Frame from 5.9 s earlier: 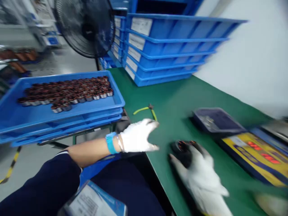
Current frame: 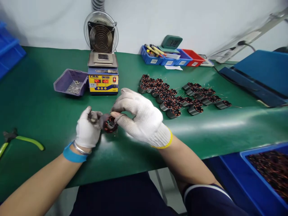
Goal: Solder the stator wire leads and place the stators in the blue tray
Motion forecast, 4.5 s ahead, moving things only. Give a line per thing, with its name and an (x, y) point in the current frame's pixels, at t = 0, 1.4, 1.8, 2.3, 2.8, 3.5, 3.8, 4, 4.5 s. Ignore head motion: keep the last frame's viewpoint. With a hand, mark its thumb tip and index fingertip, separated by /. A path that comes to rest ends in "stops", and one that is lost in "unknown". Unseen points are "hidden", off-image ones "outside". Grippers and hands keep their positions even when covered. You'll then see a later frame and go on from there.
copper-wound stator: (110, 124) (120, 114) (125, 111) (137, 99) (135, 96) (139, 94) (125, 51) (113, 41) (114, 58)
right hand: (113, 114)/(113, 116) (122, 117)/(115, 105) (125, 116)/(124, 102) (135, 106)/(135, 97) (134, 102)/(133, 92) (142, 96)/(137, 95) (127, 57)/(123, 48) (113, 46)/(110, 39) unknown

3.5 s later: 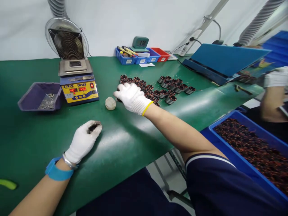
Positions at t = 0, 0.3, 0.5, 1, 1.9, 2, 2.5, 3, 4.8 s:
copper-wound stator: (120, 96) (96, 57) (81, 48) (85, 66) (96, 113) (102, 117) (114, 129) (110, 126) (82, 86)
left hand: (102, 125)/(101, 125) (102, 125)/(103, 125) (102, 125)/(104, 125) (76, 109)/(84, 117) (89, 123)/(89, 131) (90, 126)/(89, 131) (74, 114)/(90, 129) (91, 129)/(91, 130) (94, 120)/(85, 106)
right hand: (122, 98)/(118, 98) (99, 63)/(93, 55) (82, 53)/(78, 47) unknown

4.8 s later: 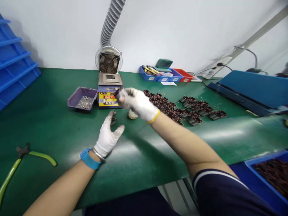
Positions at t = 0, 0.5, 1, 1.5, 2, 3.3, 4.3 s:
copper-wound stator: (119, 95) (106, 132) (105, 130) stops
copper-wound stator: hidden (184, 126) (172, 134) (131, 137) (124, 142) (133, 152) (137, 138)
left hand: (123, 124)/(115, 111) (116, 132)/(107, 129) (128, 137)/(125, 133) (124, 131)/(131, 137) (117, 127)/(126, 135) (129, 135)/(127, 143) (128, 138)/(124, 140)
right hand: (117, 98)/(120, 93) (165, 127)/(177, 114) (167, 138)/(168, 134) (143, 138)/(141, 141) (131, 139)/(132, 142) (129, 157)/(126, 139) (134, 144)/(129, 132)

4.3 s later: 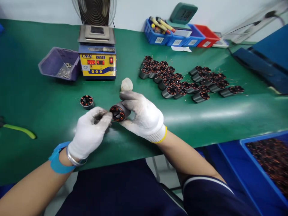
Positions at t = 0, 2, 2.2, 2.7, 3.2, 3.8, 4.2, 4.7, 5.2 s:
copper-wound stator: (120, 112) outside (94, 2) (95, 17) (110, 82) (91, 106) stops
copper-wound stator: (170, 92) (170, 92) (170, 92) (170, 92) (170, 92) (172, 90) (124, 115) (110, 113) (99, 120)
left hand: (110, 112)/(105, 115) (116, 119)/(114, 108) (115, 119)/(112, 107) (119, 124)/(115, 109) (123, 133)/(121, 115) (120, 123)/(112, 107) (116, 112)/(125, 120) (105, 113)/(112, 111) unknown
right hand: (119, 118)/(112, 105) (97, 3)/(100, 6) (100, 14)/(98, 17) (88, 15)/(99, 8) (101, 88)/(103, 73) (165, 91)/(171, 80) (128, 119)/(127, 99) (122, 110)/(120, 111) (109, 115)/(105, 119)

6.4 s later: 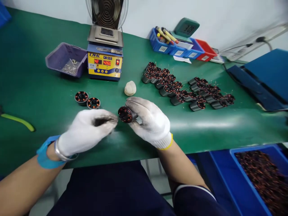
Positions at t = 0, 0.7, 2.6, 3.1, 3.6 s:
copper-wound stator: (126, 114) (146, 98) outside (107, 7) (111, 69)
left hand: (112, 119)/(113, 121) (114, 116)/(111, 117) (118, 120)/(112, 106) (120, 127)/(116, 112) (124, 134)/(122, 115)
right hand: (130, 116)/(122, 105) (144, 103)/(144, 87) (110, 18)/(108, 13) (104, 15)/(112, 8) (108, 77)/(110, 68)

